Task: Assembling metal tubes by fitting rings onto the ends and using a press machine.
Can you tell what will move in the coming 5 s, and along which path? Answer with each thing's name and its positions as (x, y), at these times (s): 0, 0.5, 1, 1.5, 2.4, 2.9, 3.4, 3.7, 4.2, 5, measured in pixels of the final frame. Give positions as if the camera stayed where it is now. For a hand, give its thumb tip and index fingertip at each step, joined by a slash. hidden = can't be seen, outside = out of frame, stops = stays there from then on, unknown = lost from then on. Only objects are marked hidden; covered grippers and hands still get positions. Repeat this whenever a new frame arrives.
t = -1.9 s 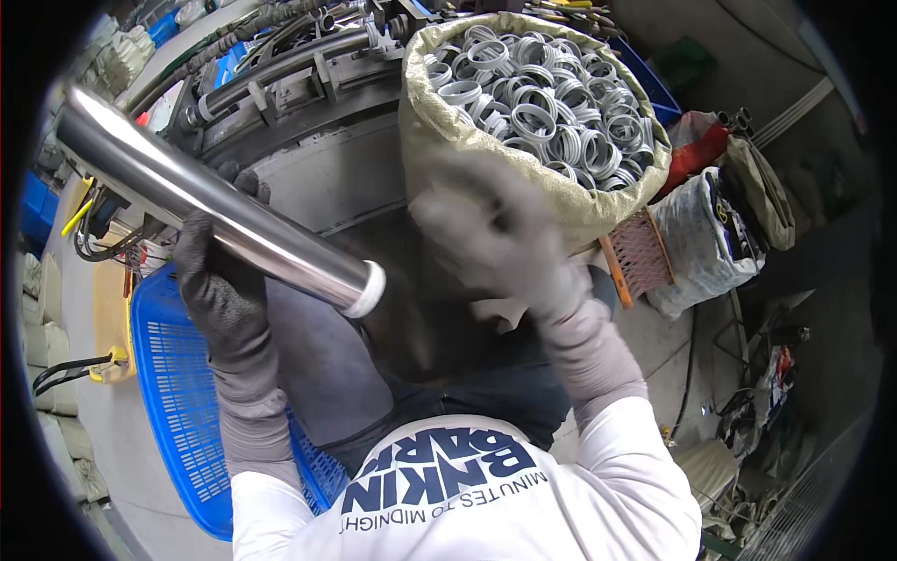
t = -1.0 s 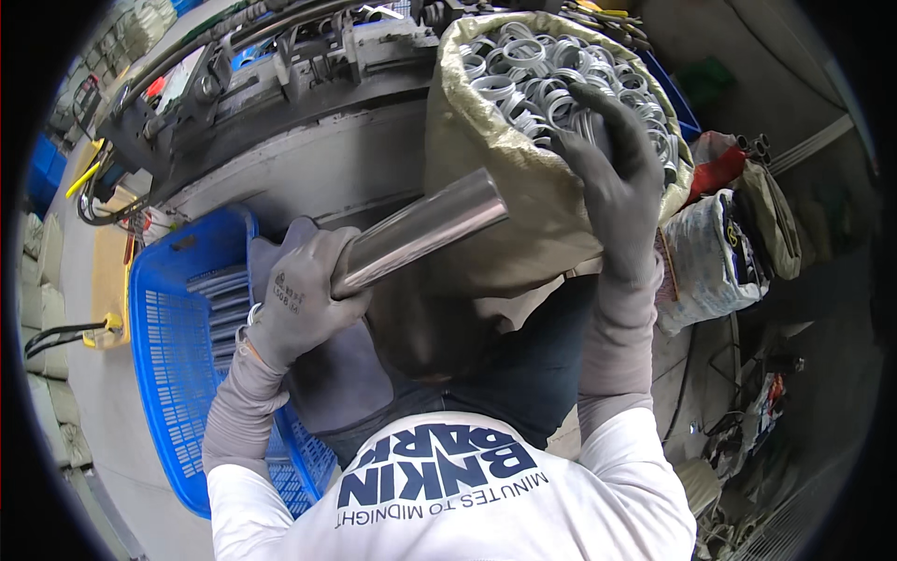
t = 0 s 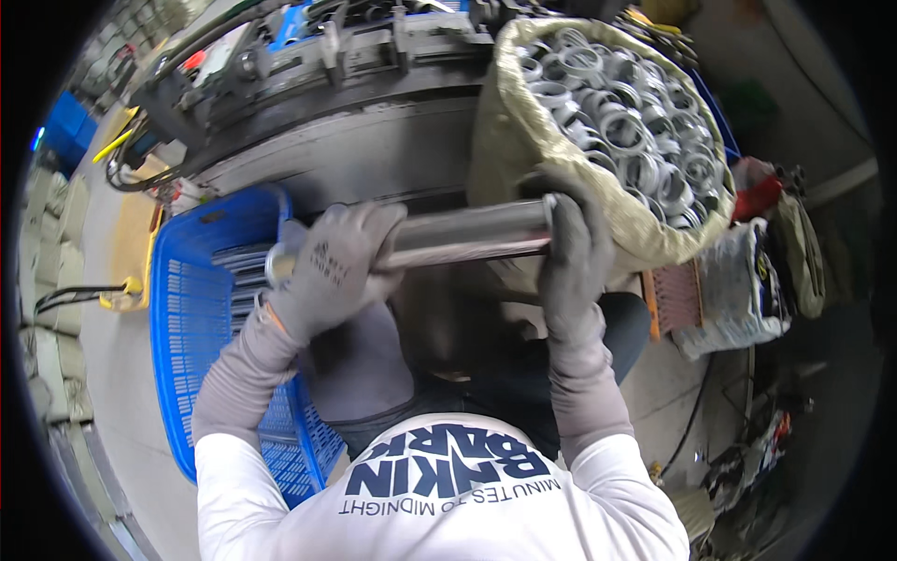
shiny metal tube: (399, 241) outside (390, 15) stops
shiny metal tube: hidden hidden hidden (239, 425) (232, 317) (360, 304) (379, 290) (374, 291) (379, 285) (372, 229)
grey threaded ring: (548, 224) outside hidden hidden hidden hidden hidden hidden hidden (469, 8)
grey threaded ring: hidden hidden hidden hidden (411, 261) (478, 247) (494, 258) (488, 264) (493, 260) hidden
left hand: (389, 262)/(395, 218) (364, 9)/outside (352, 76)/(357, 45) (239, 380)/(240, 376) (248, 321)/(238, 304) (388, 315)/(390, 278) (424, 298)/(426, 263) (422, 298)/(423, 265) (454, 309)/(456, 266) (393, 256)/(379, 189)
right hand: (564, 204)/(536, 186) (608, 267)/(610, 224) (603, 130)/(590, 84) (512, 196)/(510, 150) (427, 231)/(385, 241) (498, 220)/(468, 214) (493, 244)/(473, 239) (495, 244)/(473, 240) (497, 239)/(489, 241) (578, 74)/(593, 38)

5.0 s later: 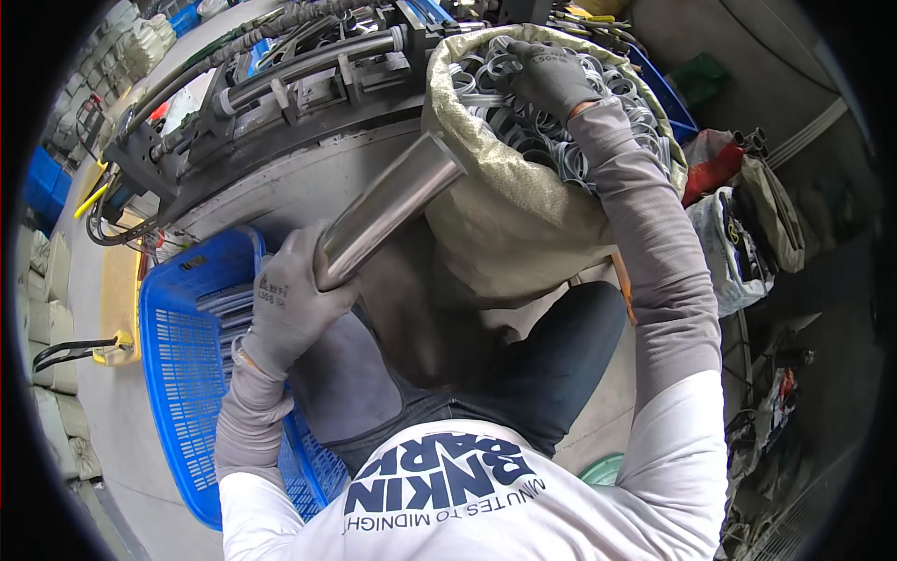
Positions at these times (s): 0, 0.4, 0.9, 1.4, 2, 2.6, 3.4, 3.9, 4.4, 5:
shiny metal tube: (336, 259) (357, 282) (398, 299) (396, 294) (361, 297) (286, 67) (311, 64) stops
shiny metal tube: hidden hidden hidden hidden hidden hidden hidden (240, 373) (263, 367) (328, 321)
grey threaded ring: hidden hidden (279, 345) (272, 335) (250, 345) (188, 122) hidden hidden hidden hidden
grey threaded ring: (502, 67) (508, 208) (527, 255) (508, 264) (465, 257) (397, 33) hidden hidden hidden hidden
grey threaded ring: hidden hidden hidden hidden (574, 160) (610, 148) (416, 305) (343, 293) (365, 262) (409, 267)
left hand: (349, 280)/(329, 222) (364, 305)/(359, 256) (389, 318)/(387, 280) (382, 314)/(387, 280) (356, 320)/(356, 277) (290, 76)/(293, 45) (212, 271)/(212, 260) (260, 371)/(262, 371) (258, 357)/(254, 355) (372, 322)/(367, 278)
right hand: (506, 85)/(517, 47) (520, 245)/(497, 178) (510, 238)/(503, 215) (507, 235)/(488, 232) (587, 171)/(572, 133) (612, 164)/(608, 137) (426, 283)/(409, 274) (335, 281)/(342, 272) (372, 234)/(346, 244) (424, 258)/(407, 254)

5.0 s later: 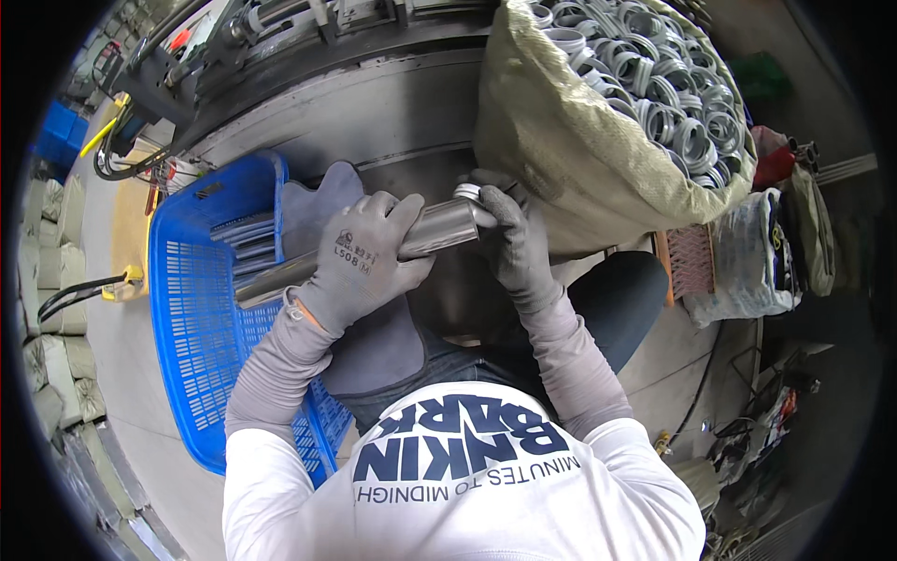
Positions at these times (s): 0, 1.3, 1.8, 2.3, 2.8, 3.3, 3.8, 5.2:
shiny metal tube: (362, 255) (384, 127) (243, 142) (377, 184) (403, 227) (422, 248) (420, 249) outside
grey threaded ring: (472, 199) (551, 211) (414, 227) (358, 251) (294, 280) (290, 294) (289, 288) (245, 6)
grey threaded ring: hidden hidden hidden (746, 153) (631, 215) (566, 213) (549, 216) outside
left hand: (417, 261)/(417, 207) (398, 261)/(428, 202) (254, 129)/(265, 82) (414, 210)/(415, 127) (440, 256)/(446, 179) (435, 276)/(436, 211) (440, 270)/(442, 213) outside
right hand: (495, 191)/(469, 183) (568, 178)/(552, 171) (738, 170)/(765, 141) (753, 180)/(772, 139) (628, 247)/(645, 174) (573, 191)/(536, 176) (554, 191)/(531, 180) (496, 237)/(493, 224)

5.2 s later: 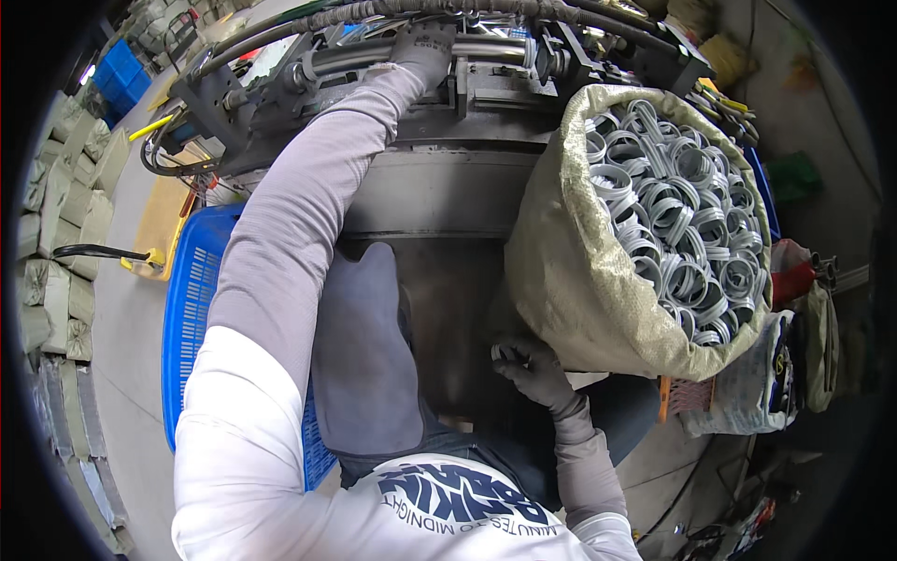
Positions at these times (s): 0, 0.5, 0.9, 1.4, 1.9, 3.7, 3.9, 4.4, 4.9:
shiny metal tube: hidden hidden (262, 327) (286, 361) (319, 361) (416, 355) (415, 358) (429, 381) (437, 382)
grey threaded ring: (310, 66) hidden hidden hidden hidden (323, 80) stops
grey threaded ring: (531, 53) hidden hidden hidden hidden (553, 83) stops
grey threaded ring: (505, 356) (497, 370) (437, 363) (403, 283) (453, 345) hidden hidden (314, 392) (315, 385)
grey threaded ring: hidden hidden hidden hidden hidden (634, 201) (671, 273) (566, 379) (551, 379)
left hand: (440, 51)/(450, 35) (322, 219)/(326, 195) (272, 340)/(273, 333) (294, 329)/(299, 333) (366, 375)/(367, 338) (429, 371)/(418, 300) (428, 380)/(429, 319) (426, 394)/(440, 355) (433, 394)/(449, 354)
right hand: (499, 370)/(499, 357) (493, 370)/(484, 354) (440, 353)/(436, 355) (393, 282)/(395, 268) (463, 326)/(441, 321) (635, 237)/(636, 211) (659, 315)/(683, 270) (569, 393)/(566, 356) (568, 368)/(546, 345)

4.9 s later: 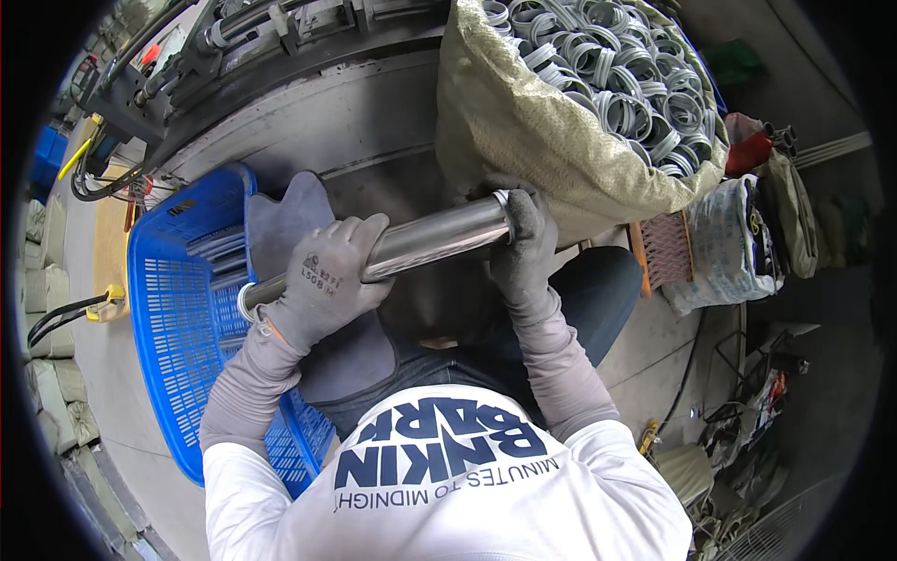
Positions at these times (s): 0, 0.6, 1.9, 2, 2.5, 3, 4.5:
shiny metal tube: (376, 255) (367, 246) (366, 256) (364, 258) (311, 259) (320, 259) outside
grey threaded ring: (248, 302) (244, 300) (243, 307) (244, 307) hidden hidden (227, 15)
grey threaded ring: (505, 216) (476, 206) (492, 211) (491, 211) (407, 217) (419, 215) outside
left hand: (380, 278)/(383, 223) (377, 275)/(382, 211) (372, 282)/(368, 224) (373, 282)/(370, 224) (319, 313)/(332, 242) (345, 313)/(354, 241) outside
right hand: (519, 193)/(487, 182) (510, 179)/(501, 167) (501, 185)/(469, 175) (501, 183)/(467, 177) (536, 190)/(466, 152) (440, 239)/(448, 174) (687, 50)/(691, 25)

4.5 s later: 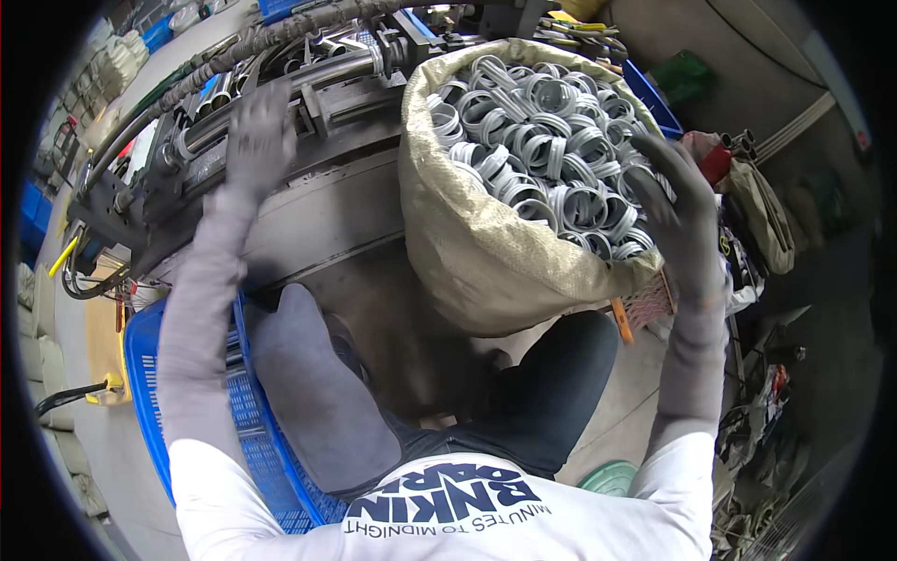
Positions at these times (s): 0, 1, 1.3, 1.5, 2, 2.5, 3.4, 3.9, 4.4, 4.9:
shiny metal tube: hidden (261, 442) (256, 413) (208, 403) (323, 426) (333, 422) (325, 415) (304, 388) (367, 376) (365, 381)
grey threaded ring: hidden (305, 350) (329, 340) (352, 353) (425, 365) (417, 381) (408, 373) (453, 388) (282, 463) (284, 454)
grey threaded ring: hidden hidden hidden hidden hidden hidden hidden hidden (660, 206) (677, 230)
left hand: (283, 122)/(287, 82) (282, 433)/(279, 428) (251, 395)/(250, 396) (223, 396)/(209, 385) (369, 419)/(356, 380) (384, 415)/(370, 373) (393, 400)/(381, 362) (255, 407)/(257, 340) (375, 391)/(362, 346) (375, 398)/(361, 353)
right hand: (635, 170)/(639, 137) (276, 360)/(326, 308) (330, 314)/(315, 317) (360, 321)/(321, 336) (408, 373)/(406, 343) (413, 365)/(393, 356) (402, 349)/(395, 344) (428, 385)/(428, 363) (656, 211)/(678, 186) (682, 240)/(680, 192)

